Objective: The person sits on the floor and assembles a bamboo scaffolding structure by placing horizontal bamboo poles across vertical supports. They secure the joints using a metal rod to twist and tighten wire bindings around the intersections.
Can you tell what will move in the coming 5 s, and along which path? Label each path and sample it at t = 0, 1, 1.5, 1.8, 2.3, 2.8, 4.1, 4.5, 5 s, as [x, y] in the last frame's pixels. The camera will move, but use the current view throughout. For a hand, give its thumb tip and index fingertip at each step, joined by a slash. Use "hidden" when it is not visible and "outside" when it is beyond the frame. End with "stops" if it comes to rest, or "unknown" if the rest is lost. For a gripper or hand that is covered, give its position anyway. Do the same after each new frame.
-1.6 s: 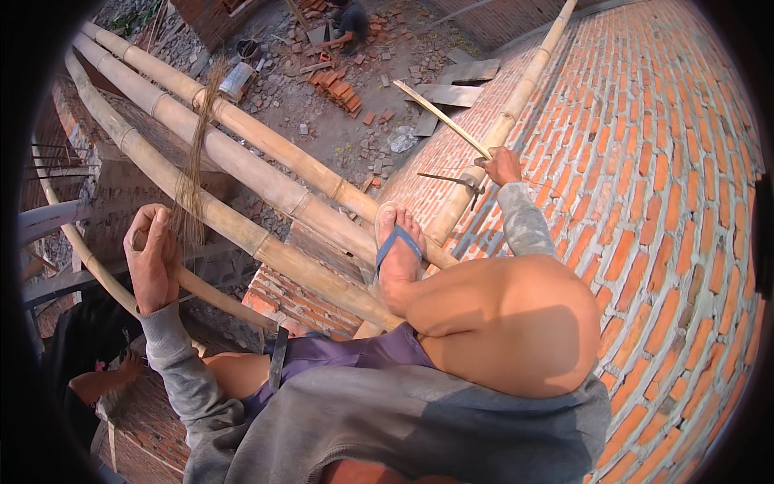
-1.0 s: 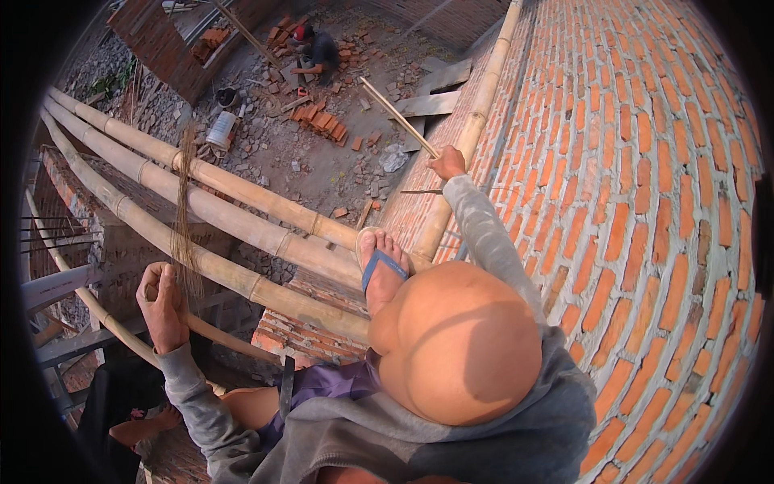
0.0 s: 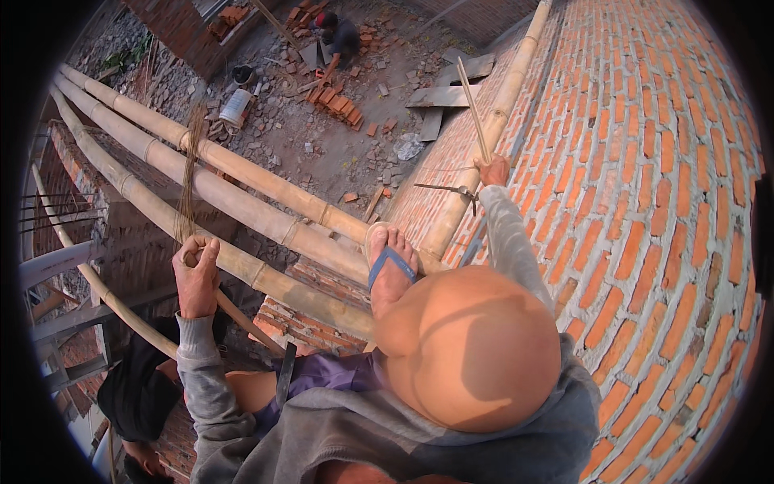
pale curved bamboo slat: [474, 115] [482, 112] [504, 108] [388, 99] [434, 228] [415, 238] [409, 115] [339, 129] [278, 225]
yellowish bamboo slat: [476, 116] [487, 109] [510, 105] [392, 94] [438, 221] [426, 231] [415, 106] [341, 120] [277, 232]
flat split bamboo slat: [248, 324] [211, 286] [312, 269] [348, 293] [366, 290] [370, 292] [243, 314] [286, 238] [309, 252]
left hand: [213, 241]/[213, 250] [109, 315]/[108, 300] [226, 304]/[226, 302] [258, 271]/[261, 277] [297, 270]/[298, 270] [292, 276]/[296, 279] [198, 341]/[190, 338] [255, 287]/[250, 280] [257, 288]/[265, 276]
right hand: [474, 161]/[489, 157] [483, 152]/[491, 163] [500, 142]/[508, 149] [418, 152]/[418, 148] [468, 256]/[469, 245] [561, 266]/[562, 248] [420, 171]/[420, 154] [369, 168]/[374, 164] [338, 219]/[316, 201]

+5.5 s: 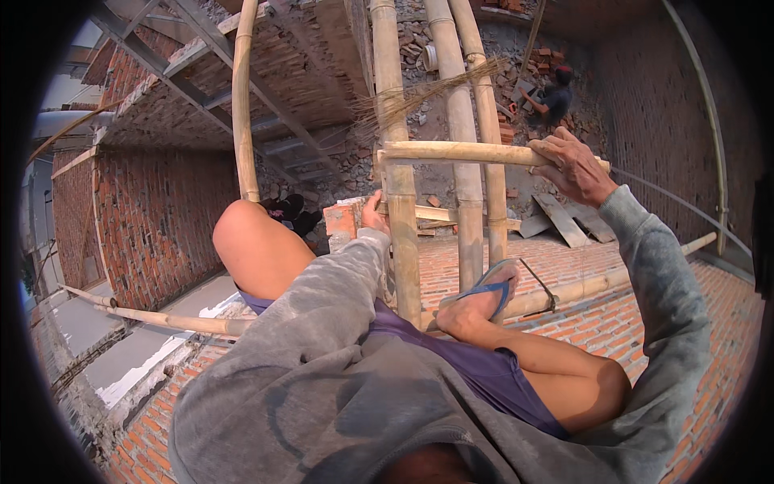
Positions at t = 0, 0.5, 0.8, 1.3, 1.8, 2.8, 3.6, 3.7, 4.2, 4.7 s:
pale curved bamboo slat: [484, 150] [448, 148] stops
yellowish bamboo slat: [490, 155] [455, 158] [450, 205] [441, 202] [437, 202] [445, 202] stops
left hand: [377, 190]/[389, 189] [370, 198]/[379, 194] [371, 197]/[381, 195] [364, 194]/[379, 192] [358, 204]/[374, 204] [365, 203]/[377, 202] [367, 204]/[377, 204] [366, 201]/[377, 202] [360, 196]/[372, 196] [390, 227]/[370, 208]
right hand: [541, 173]/[535, 148] [491, 168]/[480, 146] [483, 214]/[470, 189] [595, 202]/[593, 180] [510, 212]/[519, 214] [510, 201]/[536, 192] [430, 206]/[426, 203] [430, 200]/[424, 198] stops

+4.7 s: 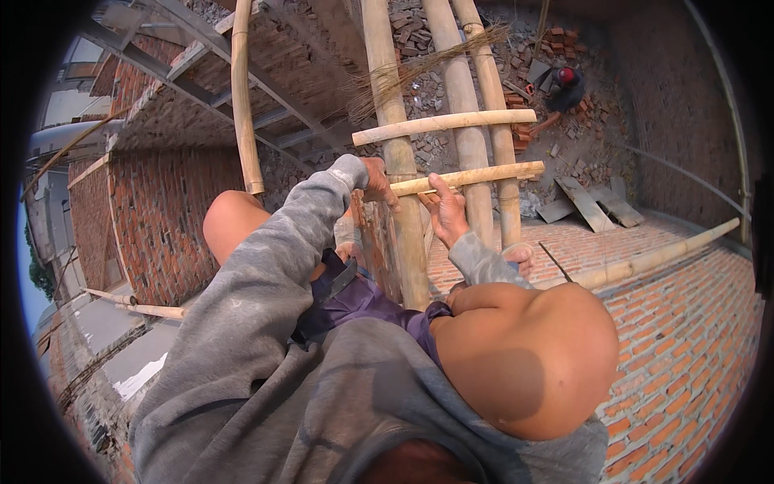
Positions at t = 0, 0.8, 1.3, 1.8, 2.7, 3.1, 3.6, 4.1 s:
yellowish bamboo slat: [452, 179] [460, 174] [463, 176] [470, 177] [472, 177] [473, 178] [475, 179] [479, 183]
flat split bamboo slat: [455, 186] [462, 183] [467, 181] [471, 183] [473, 182] [474, 183] hidden hidden
left hand: [393, 210]/[374, 192] [380, 214]/[368, 188] [461, 202]/[442, 185] [457, 205]/[449, 195] [461, 206]/[462, 190] [463, 204]/[461, 190] [468, 198]/[467, 184] [471, 200]/[475, 182]
right hand: [433, 178]/[432, 177] [426, 178]/[427, 176] [428, 184]/[426, 179] [500, 241]/[500, 236] [535, 424]/[543, 421] [547, 421]/[557, 416] [551, 411]/[563, 406] [565, 384]/[577, 379]

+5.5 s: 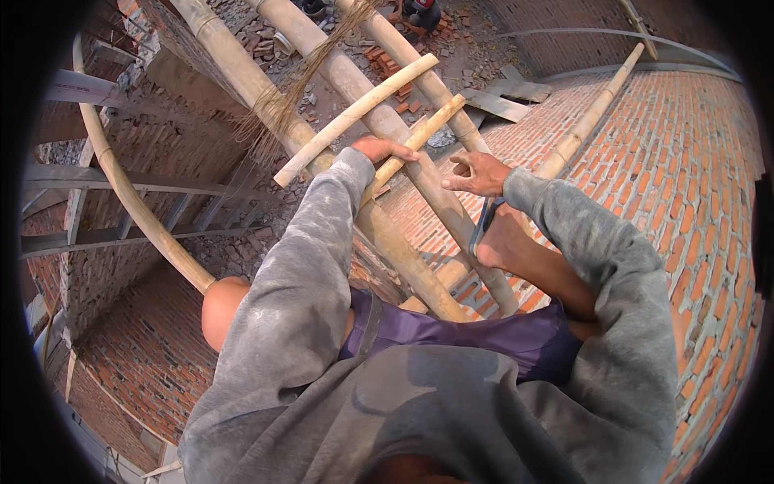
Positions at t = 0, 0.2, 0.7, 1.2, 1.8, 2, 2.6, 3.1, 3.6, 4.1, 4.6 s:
left hand: [414, 159]/[401, 155] [415, 158]/[404, 154] [412, 153]/[403, 153] [410, 150]/[402, 152] [412, 141]/[403, 144] [394, 109]/[385, 110] [399, 120]/[386, 124] [400, 129]/[394, 133] [394, 129]/[392, 134] [389, 128]/[388, 137] [338, 124]/[329, 136]
right hand: [449, 185]/[459, 158] [424, 192]/[427, 178] [423, 206]/[429, 181] [418, 186]/[423, 175] [418, 117]/[418, 123] [417, 115]/[418, 122] [426, 109]/[425, 113] [427, 108]/[421, 111] [430, 108]/[423, 109] stops

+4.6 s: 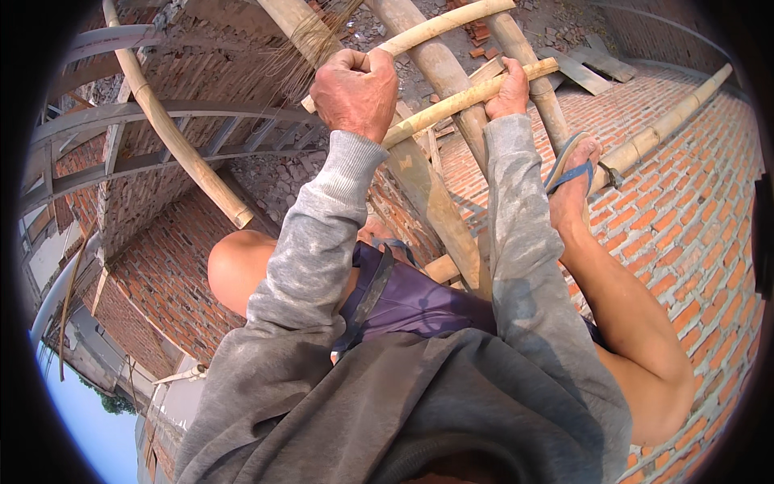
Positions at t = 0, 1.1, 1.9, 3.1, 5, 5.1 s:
flat split bamboo slat: [457, 93] [452, 92] [446, 93] [468, 80] [467, 87] [467, 88]
left hand: [382, 62]/[373, 74] [356, 115]/[376, 119] [348, 111]/[370, 110] [450, 137]/[430, 114] [433, 127]/[420, 121] [433, 127]/[420, 121]
right hand: [504, 57]/[497, 57] [499, 50]/[495, 50] [495, 46]/[495, 52] [489, 50]/[490, 53] [621, 164]/[628, 159] [621, 164]/[626, 161]

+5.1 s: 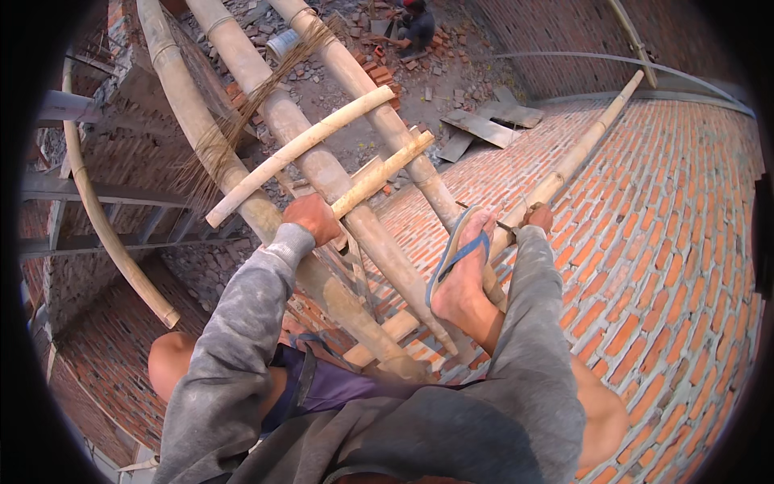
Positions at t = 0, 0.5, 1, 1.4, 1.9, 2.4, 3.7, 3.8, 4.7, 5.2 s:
thin binding wire: hidden hidden [641, 148] [535, 198] [417, 204] [403, 211] [393, 216] [391, 207] hidden hidden
left hand: [327, 223]/[317, 217] [331, 218]/[322, 212] [336, 216]/[324, 209] stops
right hand: [528, 212]/[533, 207] [583, 182]/[584, 169] [644, 139]/[644, 139] [553, 199]/[561, 196] [420, 202]/[416, 201] [412, 208]/[403, 198] [389, 212]/[392, 219] [394, 211]/[395, 215] [383, 199]/[371, 191] [400, 197]/[388, 186]

